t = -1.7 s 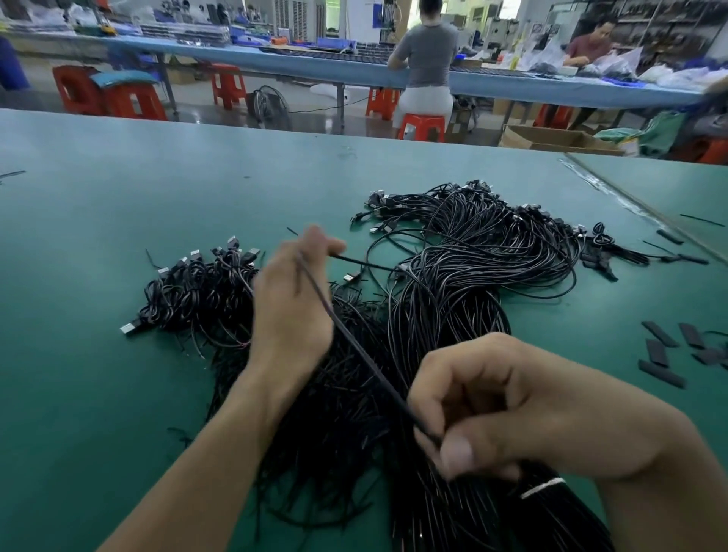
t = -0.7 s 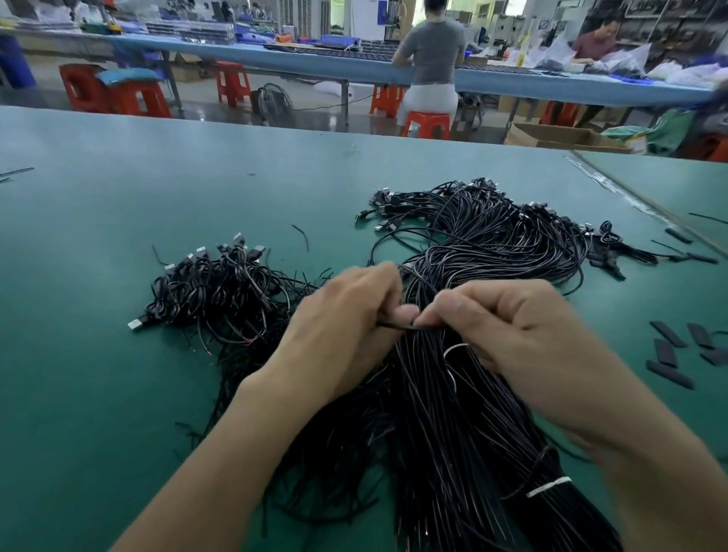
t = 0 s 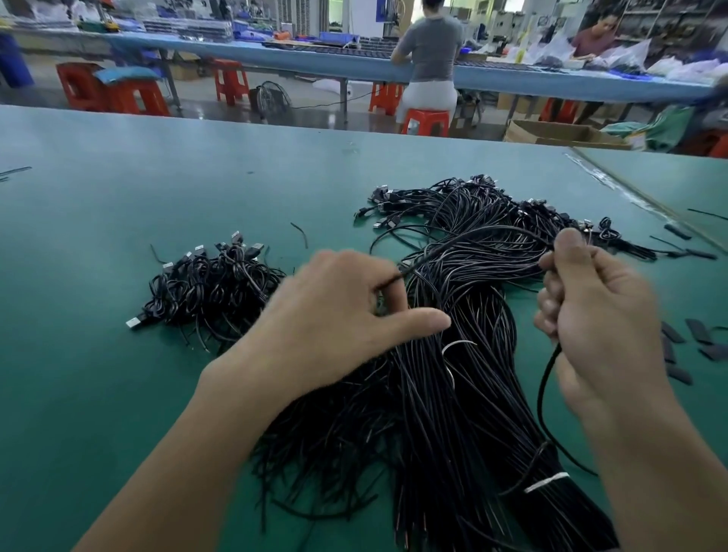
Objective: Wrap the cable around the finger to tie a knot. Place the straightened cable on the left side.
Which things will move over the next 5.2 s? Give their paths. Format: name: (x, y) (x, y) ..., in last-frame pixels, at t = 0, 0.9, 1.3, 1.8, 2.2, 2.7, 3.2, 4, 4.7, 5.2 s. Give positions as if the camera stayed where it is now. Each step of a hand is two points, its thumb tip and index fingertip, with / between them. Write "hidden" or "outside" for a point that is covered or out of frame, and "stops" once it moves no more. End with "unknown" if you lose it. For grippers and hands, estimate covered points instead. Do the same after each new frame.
black USB cable: (489, 229) (388, 336) (363, 325) (392, 339) (373, 309) (388, 308) (384, 318) (400, 325) (401, 348) (417, 317)
left hand: (453, 309)/(392, 326) (397, 276)/(426, 301) (344, 224)/(386, 235) (431, 273)/(452, 364) (373, 227)/(430, 239) (413, 258)/(414, 323) (400, 262)/(432, 292) (422, 282)/(371, 328) (415, 295)/(422, 341) (413, 246)/(430, 347)
right hand: (569, 230)/(547, 268) (402, 330)/(401, 344) (393, 391)/(397, 412) (424, 298)/(434, 305) (385, 343)/(407, 380) (434, 283)/(435, 295) (391, 334)/(404, 367) (430, 320)/(440, 322) (416, 320)/(436, 324) (434, 280)/(456, 294)

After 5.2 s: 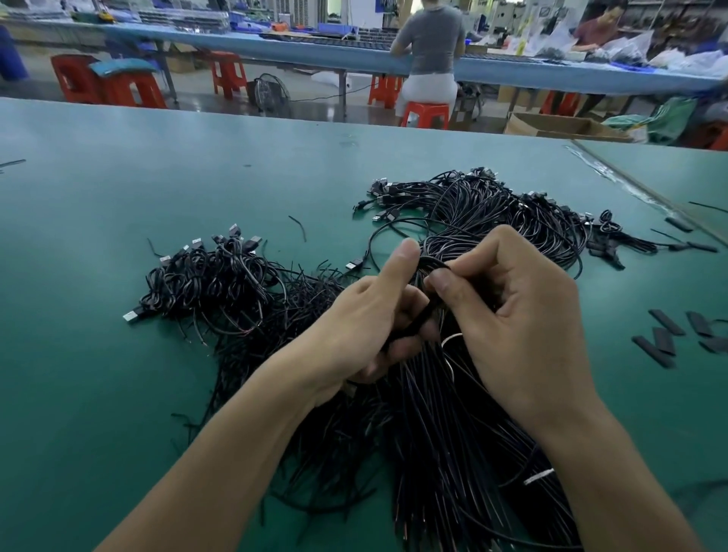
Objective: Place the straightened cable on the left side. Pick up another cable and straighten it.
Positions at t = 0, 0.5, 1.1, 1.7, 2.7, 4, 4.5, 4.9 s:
black USB cable: (416, 310) (350, 244) (353, 246) (427, 275) (411, 312) (446, 262) (429, 281) (420, 276)
black twist tie: hidden hidden (369, 339) (427, 299) (413, 291) (448, 263) (431, 272) (428, 279)
left hand: (413, 237)/(430, 340) (332, 210)/(331, 274) (339, 214)/(363, 279) (421, 228)/(430, 318) (436, 253)/(409, 338) (457, 301)/(449, 262) (397, 264)/(440, 239) (400, 228)/(398, 203)
right hand: (434, 272)/(456, 286) (376, 341)/(385, 332) (371, 336)/(362, 329) (429, 265)/(425, 259) (422, 290)/(420, 290) (456, 260)/(479, 245) (426, 282)/(462, 258) (427, 281)/(464, 269)

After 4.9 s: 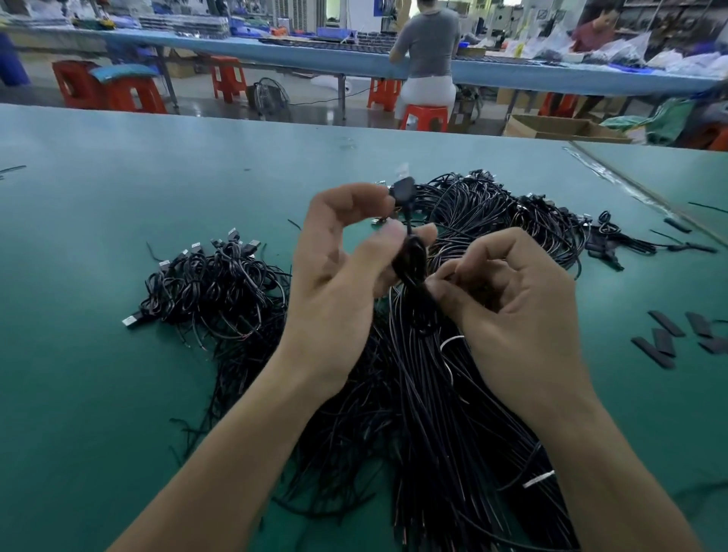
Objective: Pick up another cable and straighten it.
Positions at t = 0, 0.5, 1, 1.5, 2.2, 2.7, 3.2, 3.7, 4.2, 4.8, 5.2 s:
black USB cable: (416, 279) (446, 277) (437, 270) (418, 285) (439, 260) (416, 283) (426, 273) (421, 286) (388, 256) (207, 259) hidden
black twist tie: (424, 282) (452, 270) (439, 278) (427, 285) (445, 269) (422, 286) (433, 279) hidden hidden hidden hidden
left hand: (396, 231)/(394, 207) (429, 271)/(440, 297) (415, 245)/(460, 275) (399, 214)/(450, 250) (421, 267)/(455, 300) (393, 219)/(458, 249) (453, 312)/(413, 285) (389, 264)/(409, 263) (400, 284)/(396, 241) (222, 270)/(211, 245) (294, 254)/(302, 229)
right hand: (424, 284)/(460, 272) (451, 267)/(485, 263) (441, 273)/(476, 258) (424, 286)/(455, 276) (443, 268)/(479, 263) (421, 290)/(451, 293) (433, 279)/(469, 283) (418, 298)/(455, 290) (425, 281)/(433, 273) (418, 344)/(430, 341) (384, 369)/(405, 372)

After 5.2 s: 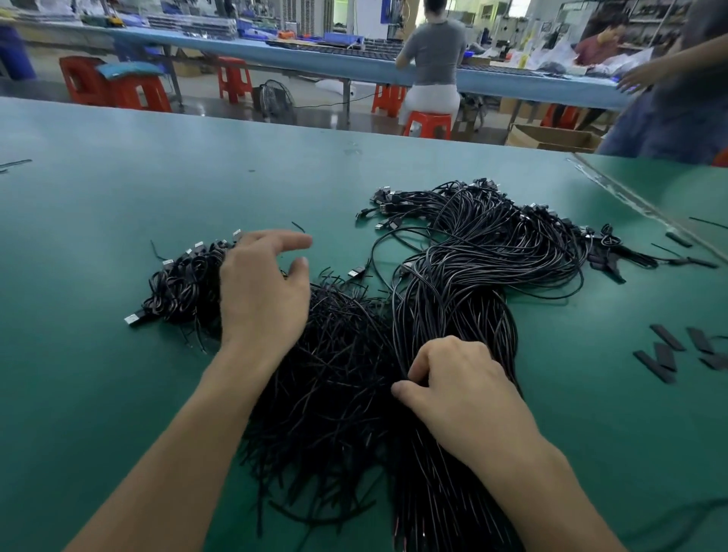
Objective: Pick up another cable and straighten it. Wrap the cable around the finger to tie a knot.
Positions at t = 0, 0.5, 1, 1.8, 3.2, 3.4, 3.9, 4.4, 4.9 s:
black USB cable: hidden (381, 328) (346, 297) (477, 370) (441, 256) (421, 286) (447, 274) (380, 331) (401, 336)
left hand: (301, 257)/(310, 233) (397, 331)/(428, 274) (260, 192)/(331, 282) (497, 399)/(442, 322) (357, 215)/(327, 261) (381, 283)/(338, 305) (426, 263)/(399, 334) (402, 245)/(448, 271) (434, 276)/(445, 351)
right hand: (388, 375)/(409, 379) (370, 343)/(381, 352) (426, 328)/(433, 341) (431, 264)/(409, 297) (573, 263)/(556, 269) (480, 310)/(477, 328) (471, 263)/(454, 288) (393, 327)/(387, 358) (424, 294)/(435, 314)

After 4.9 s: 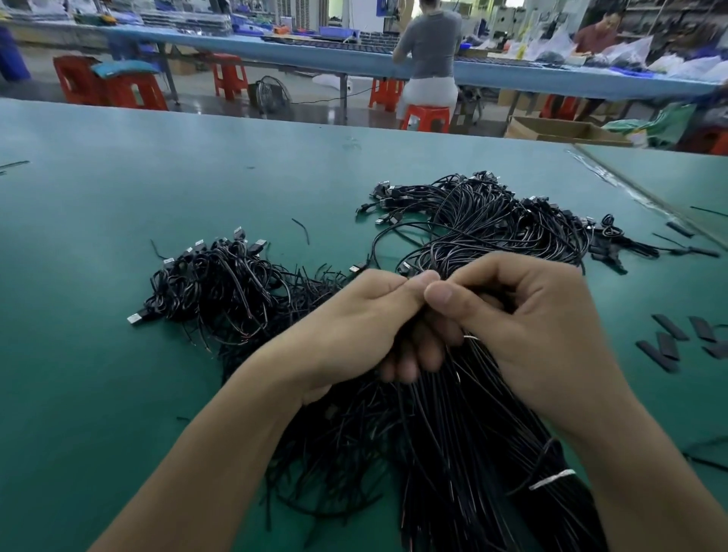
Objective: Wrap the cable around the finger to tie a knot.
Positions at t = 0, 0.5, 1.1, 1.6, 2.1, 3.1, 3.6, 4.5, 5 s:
black USB cable: (404, 330) (380, 313) (397, 335) (381, 275) (404, 307) (414, 333) (432, 335) (351, 255) (356, 261)
left hand: (436, 269)/(448, 343) (399, 212)/(461, 238) (442, 271)/(452, 355) (376, 207)/(423, 215) (442, 253)/(426, 330) (438, 261)/(402, 321) (428, 249)/(461, 333) (334, 190)/(347, 274) (358, 199)/(355, 273)
right hand: (426, 287)/(437, 307) (421, 285)/(410, 332) (422, 295)/(445, 312) (385, 317)/(380, 343) (444, 282)/(447, 291) (426, 307)/(451, 301) (422, 292)/(443, 293) (357, 383)/(354, 382) (462, 271)/(462, 286)

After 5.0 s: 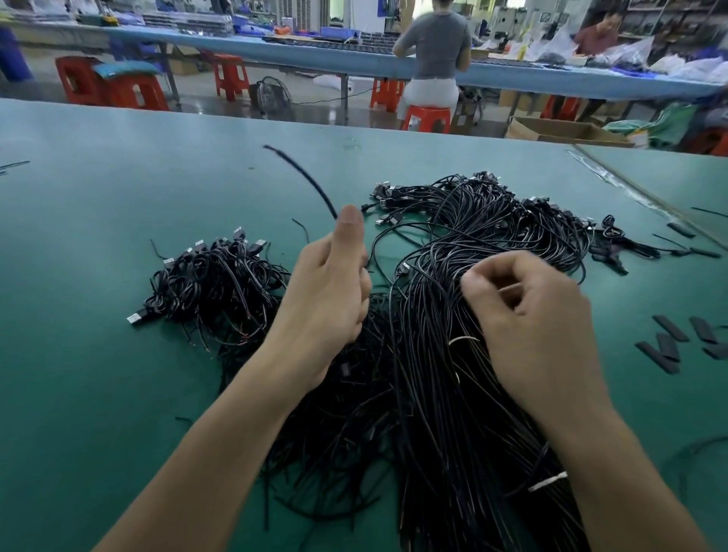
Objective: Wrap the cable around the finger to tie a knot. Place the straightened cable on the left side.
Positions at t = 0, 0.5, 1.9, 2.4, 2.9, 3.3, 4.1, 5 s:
black USB cable: (355, 262) (403, 284) (410, 322) (407, 340) (406, 310) (413, 296) (440, 279) (434, 294)
black twist tie: (457, 280) (369, 248) hidden hidden hidden (431, 271) (445, 287) hidden
left hand: (357, 199)/(354, 274) (401, 257)/(413, 309) unknown
right hand: (462, 271)/(462, 286) (430, 269)/(423, 272) (407, 334)/(389, 302) (404, 334)/(405, 336) (417, 307)/(410, 303) (430, 279)/(444, 276) (442, 284)/(480, 280) (441, 282)/(490, 280)

